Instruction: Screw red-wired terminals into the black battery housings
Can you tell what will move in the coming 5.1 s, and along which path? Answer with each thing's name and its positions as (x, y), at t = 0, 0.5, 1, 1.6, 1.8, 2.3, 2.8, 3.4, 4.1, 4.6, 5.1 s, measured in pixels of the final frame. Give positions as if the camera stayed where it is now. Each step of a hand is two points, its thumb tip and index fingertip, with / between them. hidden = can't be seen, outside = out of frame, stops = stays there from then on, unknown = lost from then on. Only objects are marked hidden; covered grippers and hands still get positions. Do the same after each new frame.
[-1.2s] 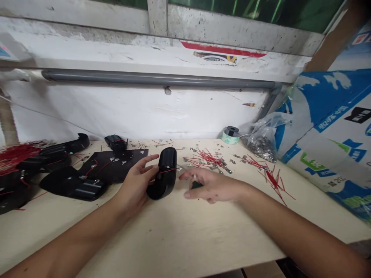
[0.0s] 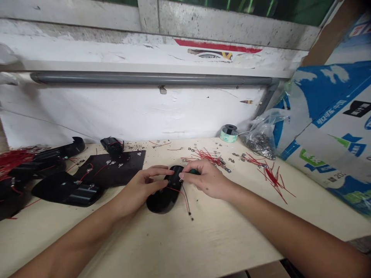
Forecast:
black battery housing: (167, 192) (167, 198) (164, 198) (163, 200) (163, 200) (163, 200) (166, 197) (168, 189) (182, 218) (179, 195) (181, 194)
small green tool: (194, 172) (189, 172) (189, 176) (179, 175) (179, 175) (180, 176) (182, 175) (194, 170) (196, 188) (197, 178) (197, 179)
left hand: (171, 179)/(176, 174) (177, 184)/(179, 189) (175, 185)/(177, 187) (175, 185)/(175, 193) (175, 186)/(176, 194) (175, 187)/(176, 193) (176, 184)/(177, 190) (171, 174)/(169, 181) (170, 193)/(188, 190) (168, 182)/(176, 180) (175, 185)/(181, 190)
right hand: (179, 174)/(182, 180) (174, 174)/(177, 181) (182, 168)/(179, 167) (173, 179)/(182, 187) (173, 178)/(184, 188) (174, 180)/(185, 189) (175, 178)/(182, 187) (181, 170)/(183, 171) (180, 184)/(180, 187) (183, 168)/(187, 177) (183, 169)/(190, 179)

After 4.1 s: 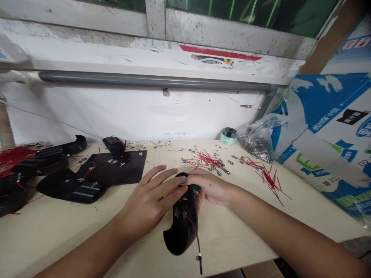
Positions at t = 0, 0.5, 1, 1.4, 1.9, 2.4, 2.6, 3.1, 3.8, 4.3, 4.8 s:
black battery housing: (183, 216) (180, 194) (182, 194) (184, 203) (183, 203) (183, 200) (183, 194) (178, 182) (180, 186) (179, 187) (175, 183)
small green tool: (197, 188) (198, 179) (198, 179) (198, 180) (199, 181) (199, 179) (199, 178) (194, 159) (185, 183) (183, 184) (197, 174)
left hand: (172, 192)/(189, 190) (169, 182)/(178, 180) (177, 184)/(182, 189) (179, 185)/(183, 190) (176, 190)/(184, 197) (179, 188)/(181, 178) (179, 180)/(183, 169) (177, 177)/(178, 168) (177, 177)/(180, 173) (177, 177)/(179, 173) (174, 173)/(179, 169)
right hand: (182, 184)/(181, 187) (184, 169)/(188, 178) (185, 169)/(191, 179) (184, 175)/(190, 183) (184, 174)/(188, 181) (186, 171)/(189, 176) (188, 168)/(191, 174) (192, 159)/(192, 162) (178, 178)/(183, 175) (177, 180)/(181, 176) (189, 162)/(190, 163)

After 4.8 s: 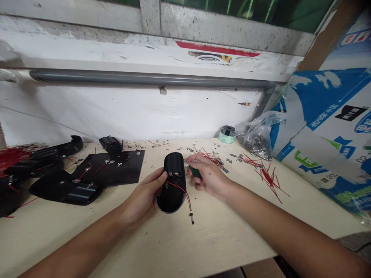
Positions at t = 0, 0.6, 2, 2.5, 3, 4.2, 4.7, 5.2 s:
black battery housing: (173, 183) (184, 163) (184, 178) (185, 175) (183, 173) (168, 180) (170, 178) (183, 181)
red wire with metal terminals: hidden hidden hidden hidden hidden (189, 172) (188, 171) (190, 161)
left hand: (172, 173)/(176, 168) (185, 207)/(189, 184) (177, 184)/(181, 173) (179, 184)/(188, 174) (173, 182)/(182, 170) (169, 171)/(167, 166) (169, 164)/(162, 155) (190, 165)/(191, 173)
right hand: (187, 161)/(188, 162) (186, 158)/(187, 165) (184, 166)/(188, 175) (186, 163)/(190, 172) (185, 162)/(191, 171) (194, 167)/(194, 172) (195, 153)/(196, 159) (188, 158)/(189, 165)

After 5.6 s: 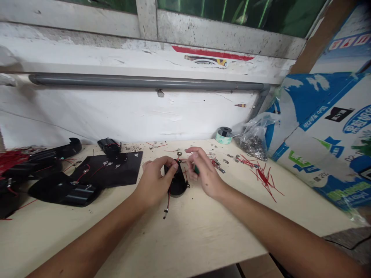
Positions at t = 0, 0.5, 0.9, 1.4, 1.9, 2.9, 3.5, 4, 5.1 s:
small green tool: (196, 169) (192, 171) (193, 164) (186, 166) (186, 168) (188, 166) (186, 167) (195, 167) hidden
red wire with metal terminals: (183, 170) (186, 173) (185, 174) (183, 172) (182, 172) (182, 172) (169, 164) (183, 171) (176, 173)
left hand: (177, 164)/(178, 170) (175, 167)/(176, 171) (180, 170)/(180, 177) (179, 170)/(180, 177) (179, 172)/(180, 178) (181, 172)/(183, 177) (180, 164)/(180, 165) (176, 165)/(175, 168) (181, 173)/(184, 176)
right hand: (193, 154)/(188, 154) (183, 160)/(185, 165) (185, 159)/(183, 159) (181, 164)/(180, 168) (181, 163)/(183, 174) (182, 164)/(186, 172) (181, 161)/(181, 169) (187, 166)/(187, 173) (186, 161)/(195, 175)

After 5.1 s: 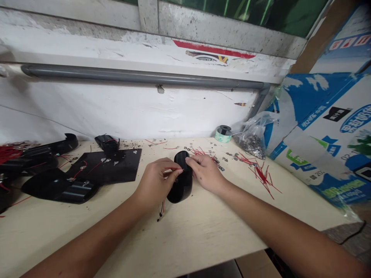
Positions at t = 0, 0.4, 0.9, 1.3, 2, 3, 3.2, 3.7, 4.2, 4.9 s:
black battery housing: (181, 178) (183, 178) (182, 179) (181, 180) (182, 179) (182, 181) (181, 181) (181, 181) (177, 175) (176, 173)
red wire with metal terminals: (176, 170) (177, 171) (174, 174) (174, 174) (177, 171) (178, 167) (178, 167) (179, 169) (184, 162) (180, 165)
left hand: (181, 170)/(184, 173) (181, 170)/(185, 175) (182, 172)/(187, 173) (181, 173)/(185, 175) (182, 169)/(182, 171) (183, 168)/(181, 174) (184, 169)/(181, 175) (185, 171)/(184, 177) (183, 166)/(188, 166) (181, 166)/(181, 160)
right hand: (186, 158)/(195, 172) (187, 157)/(197, 170) (186, 159)/(195, 172) (185, 160)/(194, 171) (186, 159)/(195, 172) (185, 161)/(194, 172) (185, 161)/(194, 172) (185, 161)/(192, 172) (186, 156)/(189, 171) (181, 163)/(182, 164)

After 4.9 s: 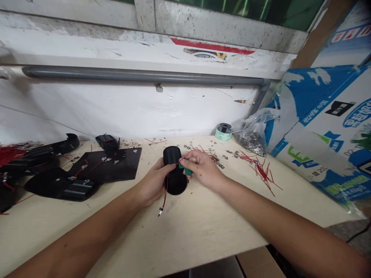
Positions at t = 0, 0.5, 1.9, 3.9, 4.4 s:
black battery housing: (61, 185) (61, 185) (61, 185) (61, 185) (72, 183)
left hand: (180, 163)/(180, 158) (180, 166)/(180, 161) (180, 165)/(180, 159) (158, 147)/(158, 143) (81, 192)/(101, 176)
right hand: (180, 160)/(181, 161) (180, 161)/(186, 164) (176, 163)/(188, 172) unknown

